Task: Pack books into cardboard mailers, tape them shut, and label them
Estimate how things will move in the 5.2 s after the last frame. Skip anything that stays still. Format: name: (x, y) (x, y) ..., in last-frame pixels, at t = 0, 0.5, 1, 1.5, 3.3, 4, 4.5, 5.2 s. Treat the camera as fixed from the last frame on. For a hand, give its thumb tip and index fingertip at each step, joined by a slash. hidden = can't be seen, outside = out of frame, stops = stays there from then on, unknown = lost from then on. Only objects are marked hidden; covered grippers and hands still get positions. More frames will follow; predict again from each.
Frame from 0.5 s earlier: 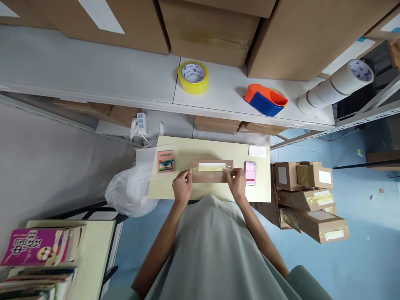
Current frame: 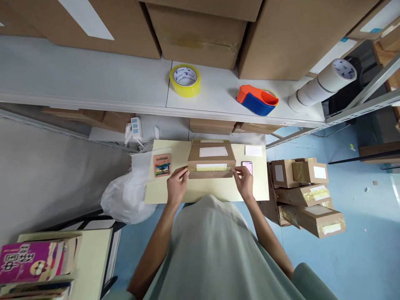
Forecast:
small brown cardboard mailer box: (211, 159) (210, 168) (211, 166) (214, 166) stops
small pink book with colorful cover: (162, 165) (162, 165) (162, 165) (162, 165) (162, 165) (161, 163) (162, 164) (174, 173)
white translucent foam wrapping sleeve: (141, 166) (141, 166) (141, 166) (141, 166) (138, 167) (158, 160) (161, 163) (174, 172)
left hand: (188, 172)/(189, 169) (192, 184)/(192, 183) (194, 168)/(192, 160) (196, 168)/(194, 166) (140, 170)/(139, 169) (165, 169)/(167, 164) (158, 166)/(155, 166) (168, 169)/(177, 162)
right hand: (233, 169)/(234, 170) (225, 185)/(225, 186) (226, 167)/(228, 165) (233, 169)/(233, 170) (166, 169)/(169, 167) (166, 170)/(163, 165) (165, 172)/(165, 166) (177, 174)/(185, 172)

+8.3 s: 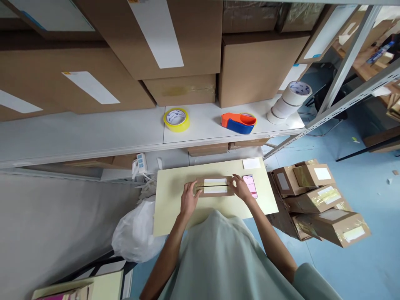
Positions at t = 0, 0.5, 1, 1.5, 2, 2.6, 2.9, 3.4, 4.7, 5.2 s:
orange and blue tape dispenser: (239, 123) (239, 123) (239, 123) (239, 123) (239, 123) (239, 123) (236, 122) (233, 129) (205, 200) (220, 208)
left hand: (199, 189)/(197, 181) (201, 191)/(200, 189) (202, 192)/(199, 189) (199, 192)/(193, 189) (198, 189)/(198, 188) (196, 180)/(195, 174) (199, 160)/(202, 154) (183, 180)/(190, 173) (161, 208)/(168, 207) (172, 202)/(180, 202)
right hand: (230, 183)/(230, 184) (232, 188)/(232, 187) (226, 191)/(230, 188) (229, 189)/(229, 189) (234, 186)/(232, 186) (236, 169)/(234, 167) (236, 127)/(241, 118) (232, 138)/(239, 129) (198, 215)/(203, 198) (208, 214)/(221, 207)

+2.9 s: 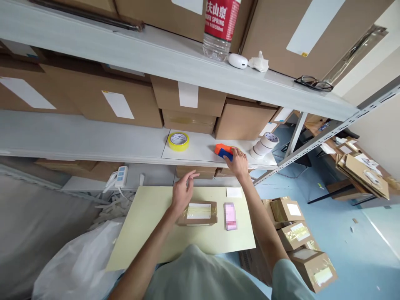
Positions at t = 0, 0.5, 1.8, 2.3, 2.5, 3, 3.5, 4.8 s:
orange and blue tape dispenser: (226, 152) (223, 157) (187, 218) (201, 226) (198, 217) (186, 206) (185, 205) (182, 213)
left hand: (193, 177)/(196, 173) (177, 191)/(183, 186) (149, 216)/(153, 218) (154, 217)/(161, 220) (158, 216)/(164, 217) (178, 211)/(179, 212) (181, 213)/(183, 212) (181, 220)/(184, 209)
right hand: (226, 156)/(231, 150) (222, 164)/(228, 158) (180, 230)/(188, 214) (191, 230)/(204, 225) (188, 219)/(204, 218) (176, 206)/(190, 205) (175, 206)/(189, 204) (173, 214)/(188, 212)

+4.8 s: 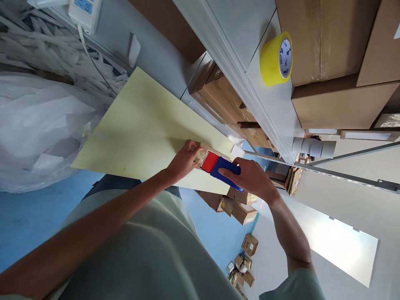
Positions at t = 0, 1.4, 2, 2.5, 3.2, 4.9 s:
small brown cardboard mailer box: (200, 156) (202, 160) (206, 160) (206, 160) (204, 161) (189, 154)
orange and blue tape dispenser: (223, 169) (217, 168) (245, 178) (229, 171) hidden hidden
left hand: (194, 159)/(203, 151) (198, 174)/(202, 151) (202, 174)/(200, 150) (203, 173)/(200, 150) (202, 173)/(199, 149) (156, 164)/(156, 151)
right hand: (219, 169)/(232, 174) (214, 169)/(217, 165) (243, 179)/(243, 179) (228, 173)/(228, 172) unknown

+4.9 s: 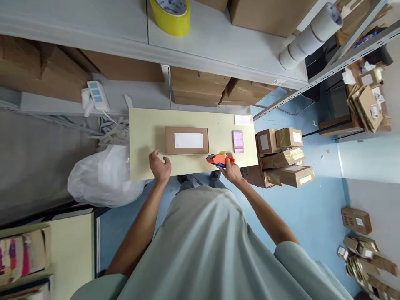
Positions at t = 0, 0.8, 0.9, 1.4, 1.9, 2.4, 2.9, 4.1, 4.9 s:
orange and blue tape dispenser: hidden (218, 151) (217, 150) (216, 149) (207, 159) (206, 158) (216, 141) (208, 142) (210, 136)
left hand: (165, 157)/(161, 149) (209, 137)/(205, 127) (209, 137)/(205, 127) (210, 137)/(206, 127) (208, 142)/(208, 135) (204, 143)/(205, 138) (203, 143)/(204, 138) (199, 134)/(198, 129) (195, 124)/(184, 119)

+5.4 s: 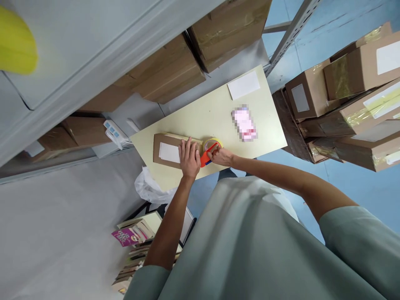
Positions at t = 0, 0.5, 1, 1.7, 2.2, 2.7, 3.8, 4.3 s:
small brown cardboard mailer box: (176, 152) (177, 152) (176, 151) (164, 175) (164, 175) (177, 156) (205, 152) (206, 151)
orange and blue tape dispenser: (210, 152) (216, 123) (199, 125) (191, 58) outside outside stops
left hand: (197, 151)/(197, 141) (198, 150)/(198, 142) (202, 151)/(201, 142) (169, 112)/(163, 86) unknown
right hand: (215, 155)/(211, 154) (220, 127)/(217, 123) (201, 133)/(201, 132) (194, 95)/(199, 66) outside (200, 125)/(204, 116) (231, 143)/(227, 145) (224, 141)/(228, 142)

